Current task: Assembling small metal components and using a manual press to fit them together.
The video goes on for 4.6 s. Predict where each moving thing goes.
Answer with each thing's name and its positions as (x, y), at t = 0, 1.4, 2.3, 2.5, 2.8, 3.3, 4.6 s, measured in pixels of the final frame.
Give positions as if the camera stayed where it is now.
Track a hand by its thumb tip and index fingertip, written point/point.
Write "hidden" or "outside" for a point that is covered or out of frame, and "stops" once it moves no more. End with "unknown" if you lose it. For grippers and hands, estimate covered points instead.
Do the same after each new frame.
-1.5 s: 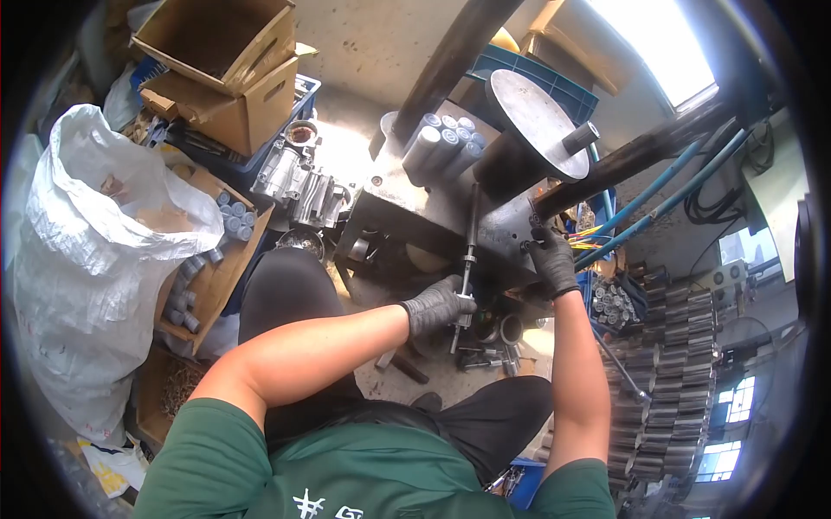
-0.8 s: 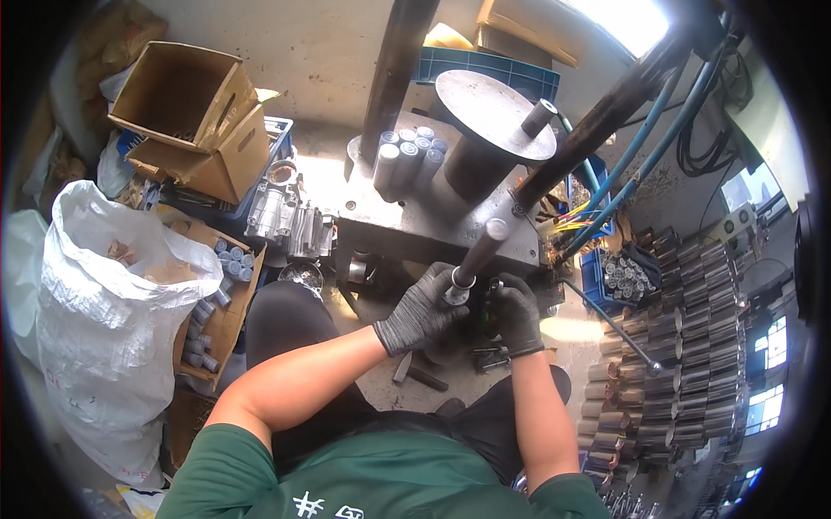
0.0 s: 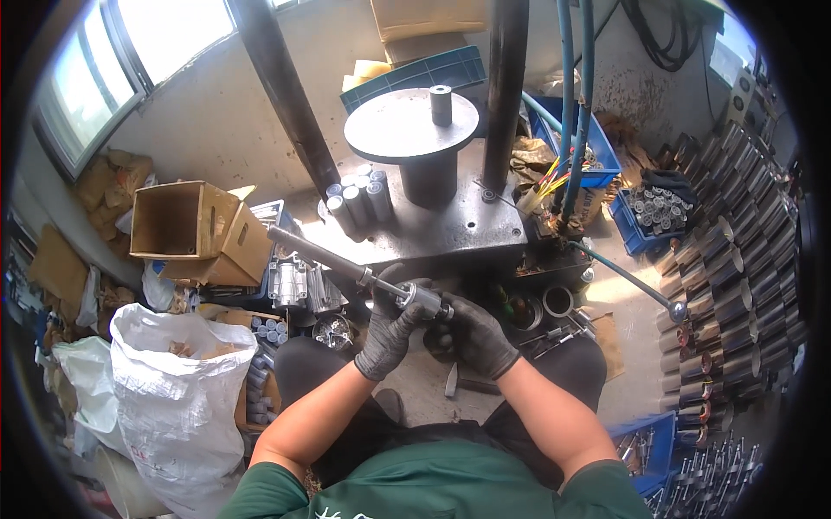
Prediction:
steel rotor shaft: (413, 297) (420, 50) (434, 48) stops
dark metal pressing tube: (316, 253) outside outside outside outside outside outside
press lever with ball knob: (630, 278) (630, 278) (607, 292) (609, 294) (609, 291) (612, 286) (610, 284)
left hand: (423, 309)/(397, 265) (434, 51)/(430, 50) (449, 48)/(433, 47) stops
right hand: (459, 300)/(436, 293) (451, 332)/(445, 319) (612, 370)/(623, 367) (611, 368)/(623, 368) (618, 364)/(620, 361) (626, 345)/(622, 338) (631, 348)/(626, 343)

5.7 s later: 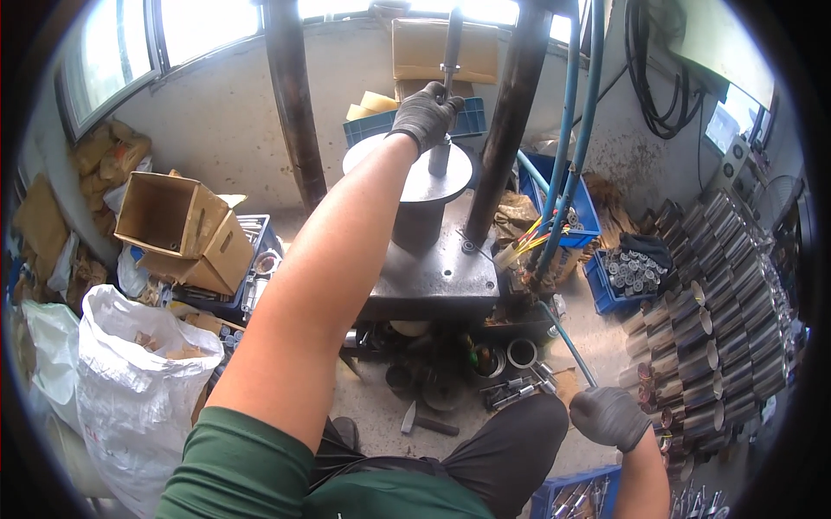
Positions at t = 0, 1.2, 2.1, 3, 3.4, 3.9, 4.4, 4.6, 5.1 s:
steel rotor shaft: (447, 97) (446, 98) (443, 106) (417, 342) (413, 316) (426, 391) (486, 408) (567, 439) (576, 495)
dark metal pressing tube: (453, 36) (452, 39) (446, 35) (397, 269) (388, 252) stops
press lever with ball knob: (571, 348) (575, 342) (589, 268) (581, 316) (579, 330) (592, 336) stops
small ball bearing: hidden hidden hidden (425, 374) (419, 332) (421, 420) (470, 436) (544, 463) hidden
left hand: (463, 102)/(446, 100) (462, 104)/(445, 100) (457, 121)/(444, 103) (424, 337)/(430, 324) (416, 296)/(417, 303) (425, 383)/(429, 383) (405, 356)/(407, 354) (398, 369)/(399, 365) (376, 394)/(374, 381)
right hand: (574, 412)/(579, 408) (586, 395)/(583, 389) (613, 188)/(613, 185) (619, 298)/(621, 296) (620, 321)/(619, 313) (502, 384)/(505, 370) (488, 400)/(483, 399) (576, 439)/(567, 433) (571, 490)/(578, 490)

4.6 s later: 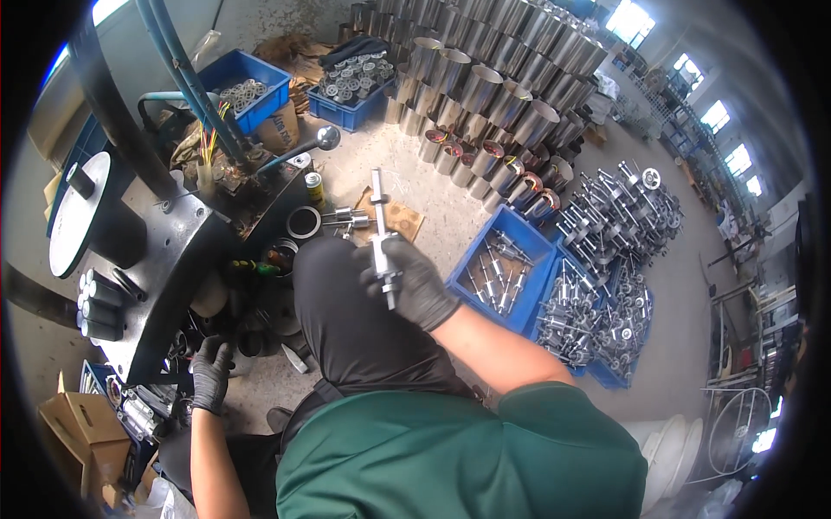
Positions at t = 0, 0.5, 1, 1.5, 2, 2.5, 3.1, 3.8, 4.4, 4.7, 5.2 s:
steel rotor shaft: (383, 249) (491, 267) hidden hidden hidden hidden hidden hidden hidden hidden hidden
steel rotor shaft: hidden (344, 246) (344, 246) (346, 250) (361, 248) (322, 235) (144, 336) (130, 333) (134, 305) (121, 312) (130, 318)
stack of bearings: hidden hidden hidden hidden hidden hidden hidden (126, 267) (226, 300) (219, 308) (214, 328)
pale blue plastic bearing wrapper: hidden hidden hidden hidden hidden hidden hidden (125, 267) (223, 296) (216, 306) (206, 315)
left hand: (227, 345)/(227, 341) (246, 378)/(238, 370) (254, 398)/(245, 393) (257, 403)/(248, 399) (263, 391)/(254, 385) (263, 338)/(252, 328) (163, 322)/(144, 316) (150, 337)/(120, 322) (151, 305)/(134, 291) (145, 305)/(124, 301) (193, 311)/(195, 312)
right hand: (388, 242)/(378, 245) (481, 268)/(488, 262) (366, 282)/(366, 278) (335, 278)/(342, 277) (367, 263)/(376, 259) (325, 225)/(332, 214) (134, 263)/(136, 253) (122, 279)/(127, 268) (217, 306)/(217, 293) (222, 325)/(220, 314) (224, 344)/(208, 329)

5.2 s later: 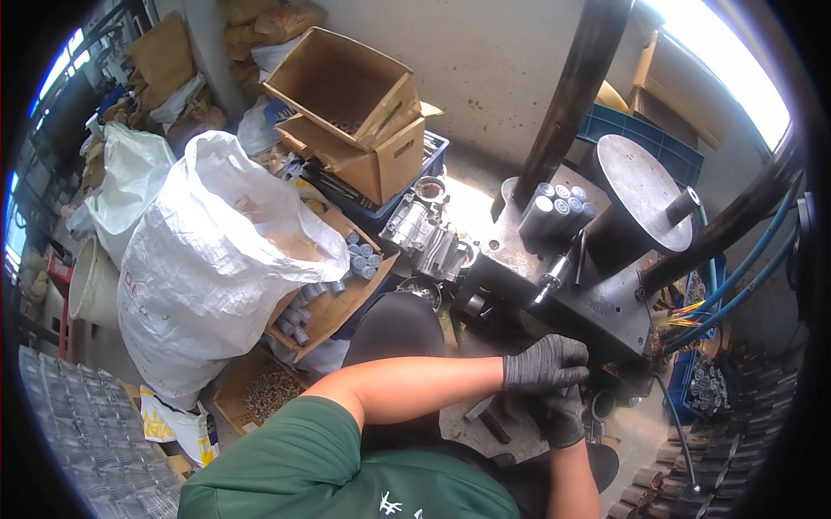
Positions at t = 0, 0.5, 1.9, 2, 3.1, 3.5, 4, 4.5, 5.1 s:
stack of bearings: (558, 388) (562, 373) (571, 365) (569, 368) (636, 307) (637, 306) (636, 308) stops
pale blue plastic bearing wrapper: (562, 368) (563, 370) (566, 361) (564, 364) (393, 194) hidden hidden hidden hidden
left hand: (582, 375)/(574, 369) (585, 334)/(576, 338) (570, 329)/(570, 341) (568, 335)/(567, 344) (376, 203)/(392, 182) (249, 190)/(244, 172) (187, 231)/(178, 220) (222, 206)/(226, 188) (551, 285)/(548, 245)
right hand: (540, 394)/(547, 366) (563, 385)/(546, 368) (572, 376)/(579, 353) (567, 379)/(573, 356) (616, 313)/(646, 302) (631, 303)/(639, 298) (632, 305)/(639, 299) (634, 305)/(653, 291) (657, 314)/(666, 303)

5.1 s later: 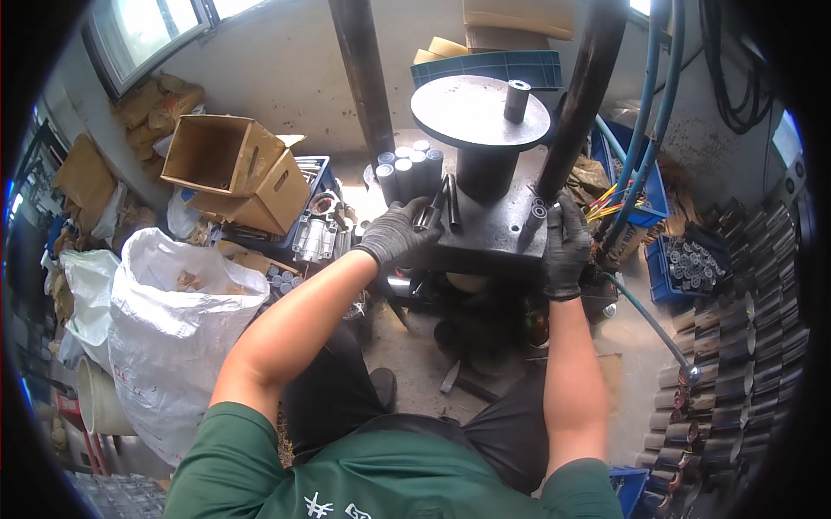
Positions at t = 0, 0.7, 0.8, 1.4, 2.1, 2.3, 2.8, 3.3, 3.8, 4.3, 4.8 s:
steel rotor shaft: (426, 217) (455, 316) (459, 319) (457, 323) (467, 347) (470, 354) (471, 327) (464, 321) (461, 331) (459, 336) (459, 341)
small ball bearing: hidden (514, 270) (512, 270) (511, 275) (533, 334) (536, 348) (541, 286) (528, 281) (527, 302) (526, 319) (525, 322)
left hand: (433, 236)/(420, 203) (469, 333)/(469, 307) (473, 337)/(473, 313) (460, 339)/(465, 312) (460, 362)/(477, 335) (460, 370)/(480, 343) (469, 345)/(479, 314) (461, 340)/(471, 310) (458, 348)/(469, 317) (453, 351)/(469, 320) (453, 356)/(470, 329)
right hand: (554, 213)/(560, 199) (529, 270)/(517, 261) (524, 273)/(512, 262) (513, 286)/(510, 271) (531, 348)/(531, 322) (526, 363)/(530, 345) (544, 294)/(544, 284) (528, 288)/(525, 277) (527, 313)/(524, 291) (524, 332)/(522, 308) (524, 336)/(522, 314)

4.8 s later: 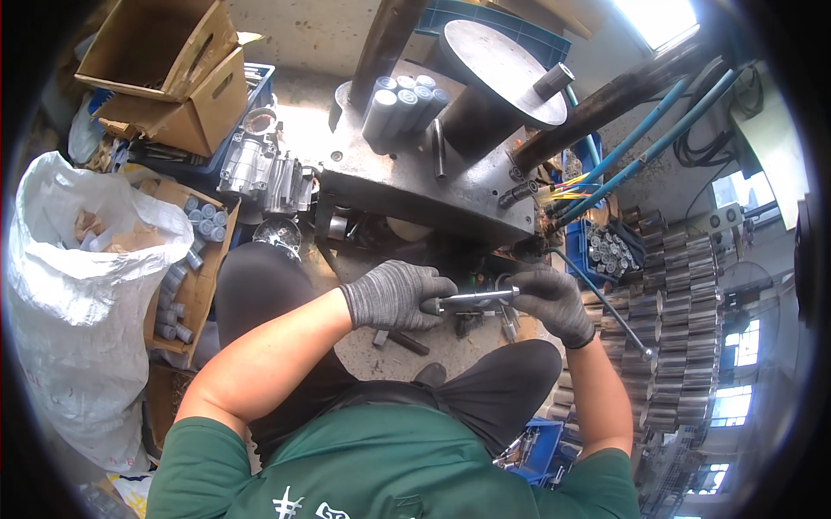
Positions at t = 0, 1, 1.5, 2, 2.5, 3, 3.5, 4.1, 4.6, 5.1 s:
dark metal pressing tube: (439, 148) (439, 148) (439, 148) (439, 148) (439, 140) (438, 165) (439, 172) (448, 147) (396, 126) (327, 138)
steel rotor shaft: (438, 305) (444, 281) (430, 285) (432, 285) (436, 251) (436, 249) (437, 256) (447, 245) (433, 230) (430, 223)
small ball bearing: (514, 293) (509, 234) (501, 236) (479, 255) (441, 200) (435, 203) (438, 210) (448, 207) (417, 184) (378, 182)
small ball bearing: hidden hidden hidden hidden hidden hidden hidden (532, 185) (533, 185) (469, 259)
left hand: (434, 321)/(450, 293) (454, 298)/(454, 265) (441, 302)/(442, 271) (444, 305)/(446, 270) (446, 253)/(443, 245) (446, 248)/(441, 246) (451, 263)/(448, 247) (458, 268)/(457, 235) (453, 252)/(439, 214) (448, 237)/(423, 200)
right hand: (512, 306)/(512, 285) (523, 224)/(498, 215) (525, 229)/(491, 216) (501, 239)/(468, 229) (445, 165)/(443, 156) (439, 190)/(437, 179) (533, 187)/(539, 180) (530, 189)/(539, 185) (526, 189)/(536, 188) (483, 263)/(477, 244)

